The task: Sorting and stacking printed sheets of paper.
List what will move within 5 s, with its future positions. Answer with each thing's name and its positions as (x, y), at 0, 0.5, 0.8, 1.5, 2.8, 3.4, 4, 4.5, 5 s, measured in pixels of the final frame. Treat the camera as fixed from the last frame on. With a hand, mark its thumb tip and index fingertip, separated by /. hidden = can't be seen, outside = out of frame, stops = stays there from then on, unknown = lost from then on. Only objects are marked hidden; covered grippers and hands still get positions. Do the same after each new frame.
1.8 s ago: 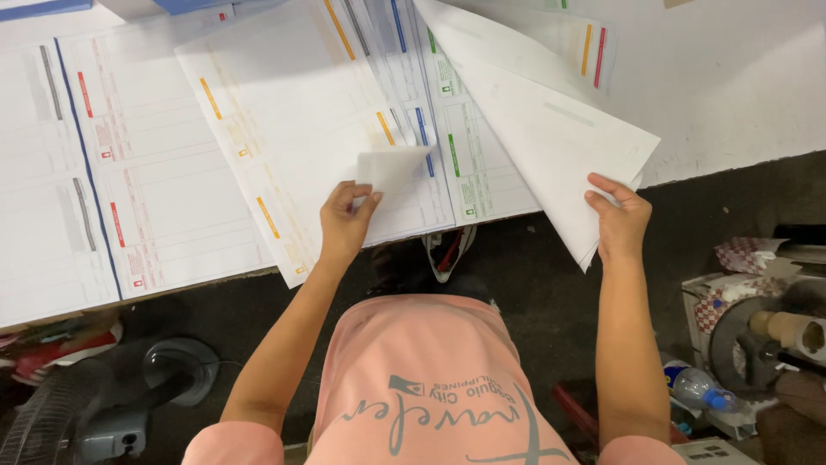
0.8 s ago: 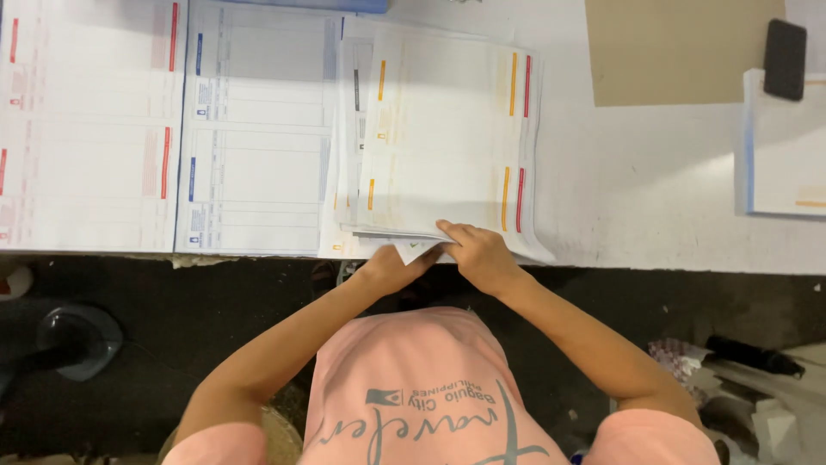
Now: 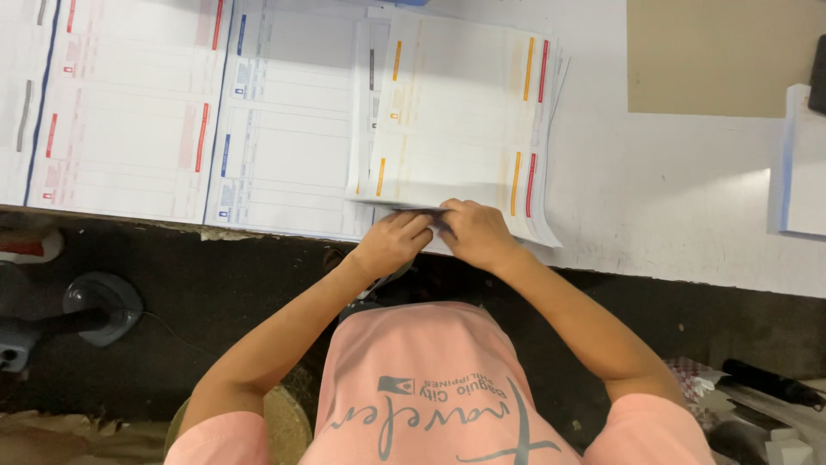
left hand: (420, 238)/(420, 235) (389, 249)/(405, 218) (401, 198)/(403, 193) (453, 205)/(445, 200) (411, 233)/(403, 231) (426, 180)/(418, 178) (401, 164)/(385, 143) (392, 182)/(403, 161) (379, 216)/(381, 192)
right hand: (441, 234)/(443, 221) (483, 195)/(469, 186) (442, 230)/(446, 206) (468, 218)/(471, 203) (520, 167)/(506, 159) (472, 216)/(473, 201) (476, 210)/(476, 202) (475, 213)/(473, 205) (476, 230)/(459, 220)

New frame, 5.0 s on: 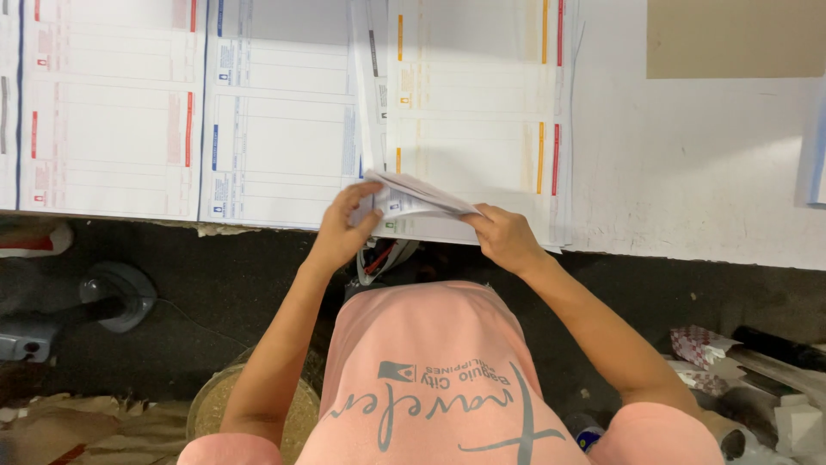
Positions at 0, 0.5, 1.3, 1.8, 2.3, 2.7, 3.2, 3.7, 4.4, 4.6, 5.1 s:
bundle of printed sheets: (471, 103) (587, 121) (533, 88) (533, 112) (529, 128) (536, 138) (569, 196) (657, 131) (729, 156) (706, 144) (708, 106)
left hand: (379, 213)/(380, 188) (348, 130)/(322, 107) (323, 110)/(317, 130) (355, 141)/(327, 112) (373, 143)/(348, 103) (374, 131)/(359, 102) (465, 164)/(460, 142) (493, 158)/(496, 159) (554, 106)/(619, 81) (542, 96)/(509, 46) (535, 94)/(524, 63)
right hand: (482, 224)/(463, 214) (666, 128)/(718, 56) (689, 161)/(704, 157) (687, 207)/(724, 195) (638, 198)/(676, 183) (634, 203)/(659, 185) (670, 204)/(683, 186) (770, 196)/(748, 206) outside outside outside

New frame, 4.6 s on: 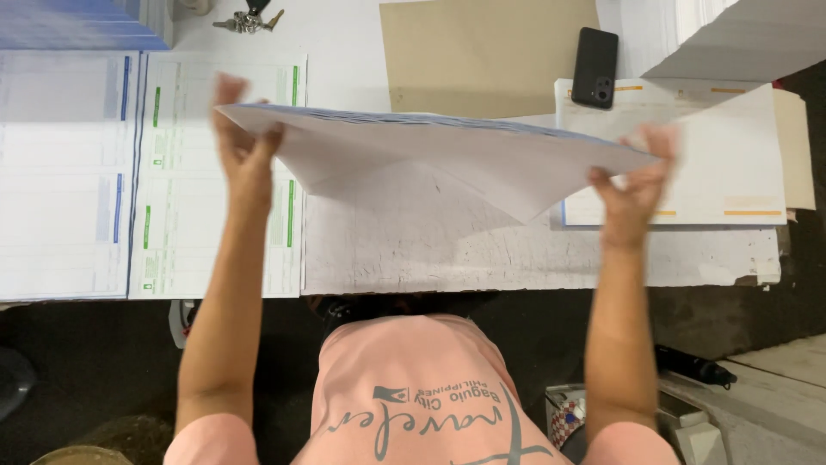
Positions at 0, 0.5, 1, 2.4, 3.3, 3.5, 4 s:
bundle of printed sheets: (439, 149) (447, 114) (449, 122) (442, 187) (458, 205) (602, 182) (684, 160)
left hand: (276, 123)/(226, 82) (293, 122)/(275, 95) (296, 118)/(285, 106) (315, 185)/(318, 172) (339, 200)/(333, 185) (463, 189)/(460, 180) (579, 151)/(559, 129)
right hand: (594, 168)/(653, 125) (599, 146)/(620, 127) (591, 146)/(614, 123) (583, 182)/(582, 169) (613, 206)/(621, 192) (732, 194)/(742, 193) (789, 150)/(795, 142)

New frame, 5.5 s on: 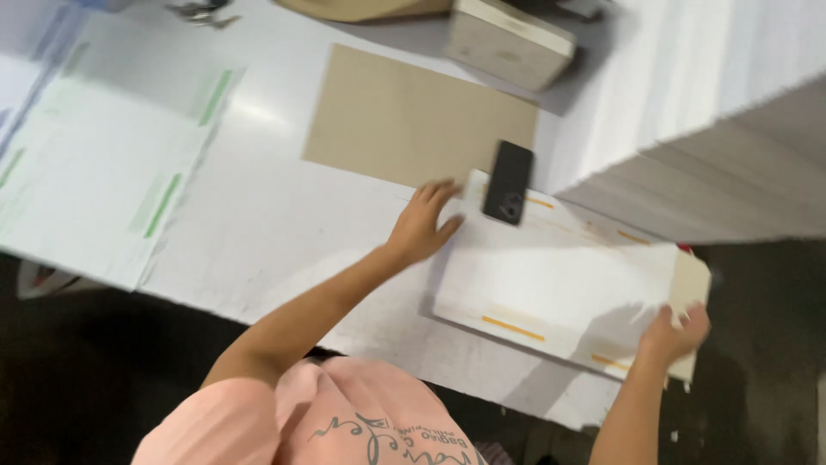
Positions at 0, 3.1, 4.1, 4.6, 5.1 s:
right hand: (666, 308)/(699, 305) outside outside outside outside

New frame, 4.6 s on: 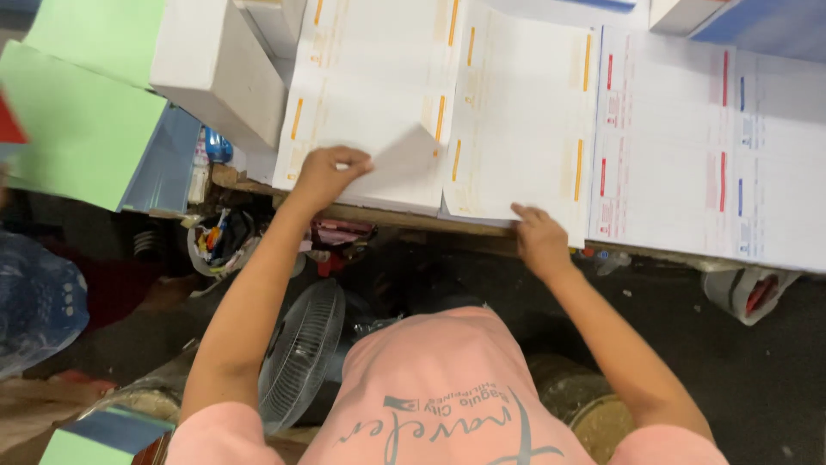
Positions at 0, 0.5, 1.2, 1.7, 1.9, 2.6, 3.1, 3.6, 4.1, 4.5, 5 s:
bundle of printed sheets: (523, 123) (517, 115) (609, 78) (655, 151) (647, 141) (740, 110) (737, 169) (824, 173) (809, 184) (797, 171) outside
small bunch of printed sheets: (370, 97) (361, 93) (428, 107) (471, 114) (473, 113) (531, 109) (597, 140) (667, 147) (662, 146) (708, 140) (737, 182)
left hand: (370, 170)/(366, 165) (365, 185)/(363, 181) (457, 209)/(484, 193) (495, 218)/(496, 212) (499, 214)/(490, 204) (552, 214)/(587, 198) (624, 256)/(628, 245) (656, 247)/(644, 240) (645, 207)/(628, 207) (687, 215)/(685, 200) (758, 279)/(784, 272)
right hand: (517, 228)/(514, 220) (521, 211)/(520, 205) (649, 141)/(665, 102) (632, 248)/(639, 248) (635, 243)/(634, 243) (770, 186)/(793, 157) (724, 282)/(723, 279) (783, 275)/(780, 271) (782, 255)/(784, 255) (795, 244)/(791, 242) outside

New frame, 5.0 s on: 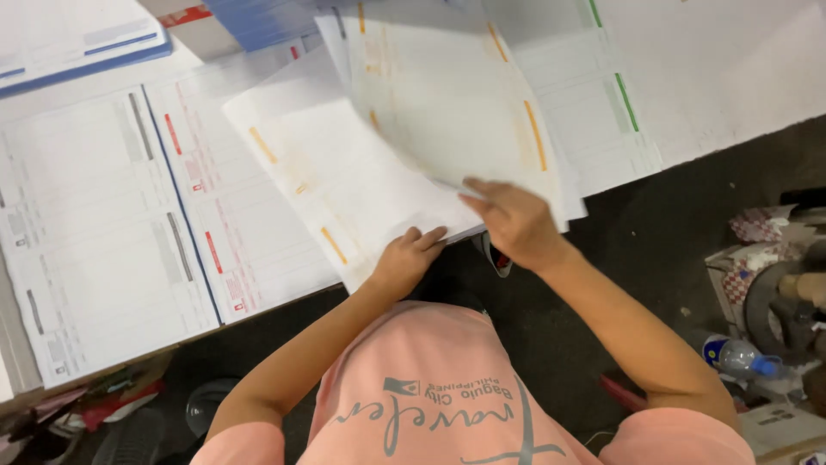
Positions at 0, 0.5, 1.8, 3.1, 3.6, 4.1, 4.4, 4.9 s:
bundle of printed sheets: (452, 103) (531, 103) (657, 52) (584, 96) (705, 68) (605, 110) (620, 122) (628, 138)
small bunch of printed sheets: (338, 181) (388, 175) (458, 139) hidden hidden hidden hidden hidden
left hand: (424, 257)/(442, 240) (435, 239)/(436, 238) (497, 236)/(524, 202) (600, 196)/(603, 190) (506, 111)/(458, 97) (497, 107)/(473, 100) (510, 113)/(507, 124) (540, 194)/(546, 204)
right hand: (478, 205)/(466, 188) (578, 195)/(572, 182) (697, 78)/(705, 50) (600, 180)/(591, 174) outside (706, 106)/(720, 72) (710, 105)/(713, 78) (713, 111)/(707, 91)

